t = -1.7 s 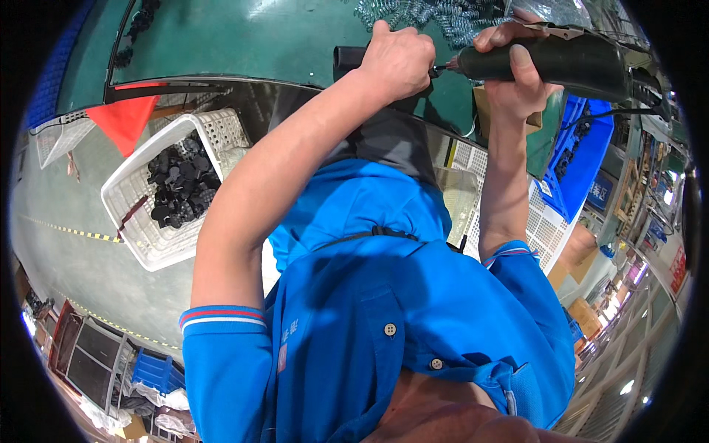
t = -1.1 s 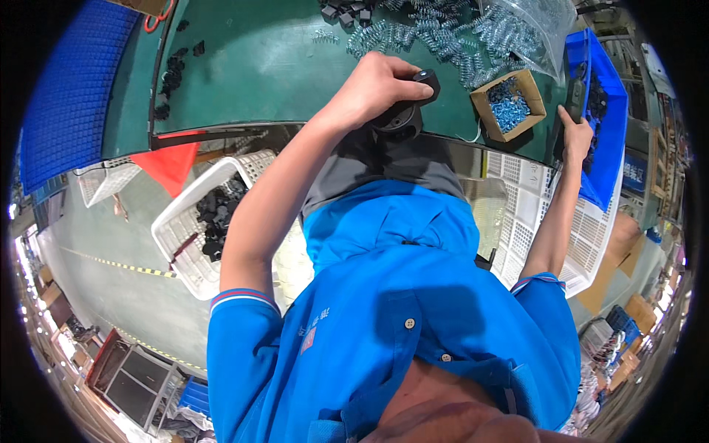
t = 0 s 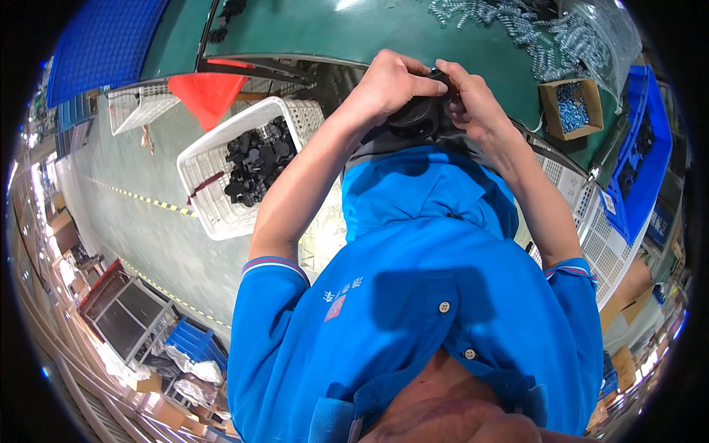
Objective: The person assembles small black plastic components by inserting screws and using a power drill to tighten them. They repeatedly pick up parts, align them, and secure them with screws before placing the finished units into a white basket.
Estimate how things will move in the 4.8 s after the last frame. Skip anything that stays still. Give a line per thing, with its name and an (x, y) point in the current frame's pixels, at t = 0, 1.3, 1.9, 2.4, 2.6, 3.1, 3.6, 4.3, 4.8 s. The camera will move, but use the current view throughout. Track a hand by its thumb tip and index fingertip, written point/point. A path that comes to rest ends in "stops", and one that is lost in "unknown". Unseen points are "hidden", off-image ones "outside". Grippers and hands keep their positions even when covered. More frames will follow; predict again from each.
dark green electric screwdriver: (610, 144) (616, 139) (645, 86) (609, 47) (608, 53) (600, 52) (603, 52) (602, 48) (598, 28)
black round plastic joint: (417, 109) (469, 74) (464, 81) stops
left hand: (440, 90)/(431, 83) (493, 80)/(495, 61) (493, 77)/(488, 66) (496, 78)/(491, 69) stops
right hand: (439, 60)/(449, 89) (600, 137)/(616, 154) (635, 90)/(638, 57) (589, 61)/(592, 28) (587, 57)/(591, 26) (566, 61)/(571, 27) (585, 66)/(584, 27) (586, 65)/(583, 24) (584, 63)/(576, 9)

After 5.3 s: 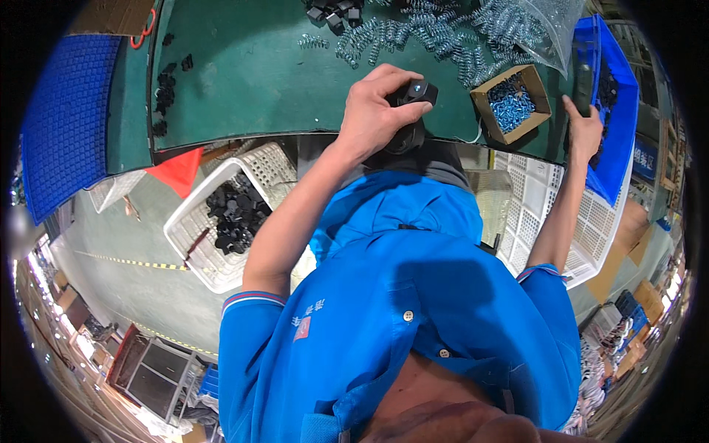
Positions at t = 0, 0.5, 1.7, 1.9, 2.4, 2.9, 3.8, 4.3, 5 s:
dark green electric screwdriver: (583, 84) hidden hidden hidden hidden hidden hidden hidden (567, 119)
black round plastic joint: (408, 116) (426, 147) hidden hidden hidden hidden hidden hidden hidden
black round plastic joint: hidden hidden hidden hidden (231, 243) (240, 243) (211, 205) (277, 177) (325, 186)
left hand: (425, 108)/(421, 82) (423, 131)/(419, 103) (263, 202)/(257, 210) (255, 217)/(251, 226) (226, 235)/(223, 234) (232, 232)/(230, 231) (211, 204)/(199, 197) (277, 166)/(239, 132) (325, 147)/(335, 146)
right hand: (566, 96)/(580, 102) (431, 105)/(437, 119) (174, 128)/(147, 141) (168, 133)/(143, 139) (169, 100)/(148, 93) (182, 37)/(162, 25) (165, 190)/(153, 178) (245, 152)/(275, 146) (296, 131)/(327, 148)

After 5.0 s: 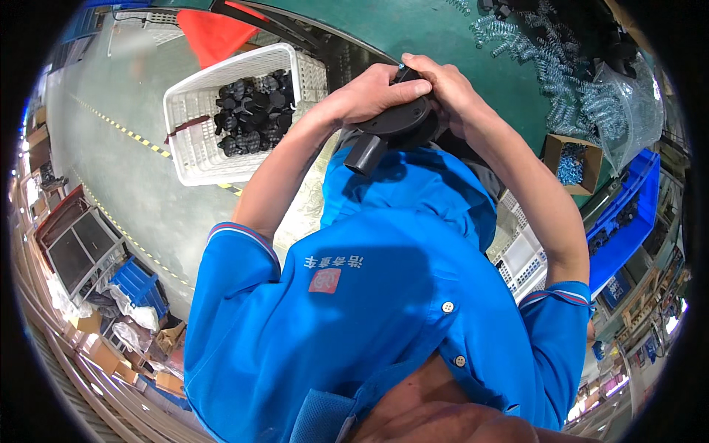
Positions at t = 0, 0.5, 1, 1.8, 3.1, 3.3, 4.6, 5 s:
black round plastic joint: hidden hidden outside outside (533, 117) (533, 117) (533, 117) (520, 111)
metal coil spring: hidden hidden hidden hidden hidden hidden (526, 90) (527, 105)
left hand: (428, 87)/(421, 95) (406, 92)/(406, 93) (285, 41)/(268, 15) outside (559, 84)/(560, 78) (557, 78)/(557, 76) (520, 98)/(526, 89) (510, 102)/(517, 83)
right hand: (404, 56)/(418, 91) (388, 62)/(390, 90) (519, 105)/(514, 110) (592, 213)/(588, 213) (560, 160)/(566, 161) (572, 175)/(572, 178) (596, 184)/(606, 182) (485, 11)/(505, 20)

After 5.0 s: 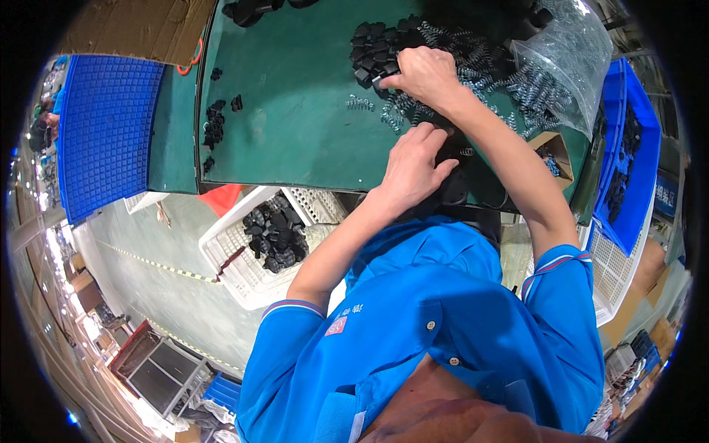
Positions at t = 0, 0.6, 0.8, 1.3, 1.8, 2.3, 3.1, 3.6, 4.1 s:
black round plastic joint: (449, 181) (442, 184) (442, 184) (452, 184) (456, 186) (445, 197) (443, 214) stops
small black plastic cap: hidden (422, 122) (436, 138) (449, 151) (446, 152) (445, 158) (438, 166) stops
small black plastic latch insert: hidden hidden hidden (495, 149) (473, 155) (471, 163) (467, 178) stops
left hand: (450, 160)/(447, 138) (421, 133)/(426, 114) (434, 154)/(434, 131) (460, 165)/(449, 135) (457, 163)/(448, 138) (429, 161)/(444, 164) (437, 181)/(449, 154) (436, 185)/(448, 156) (443, 185)/(446, 152)
right hand: (386, 83)/(409, 74) (432, 130)/(432, 112) (452, 147)/(451, 135) (495, 157)/(501, 143) (468, 157)/(469, 142) (457, 172)/(460, 150) (460, 185)/(469, 168) (460, 187)/(471, 179) (460, 189)/(469, 176)

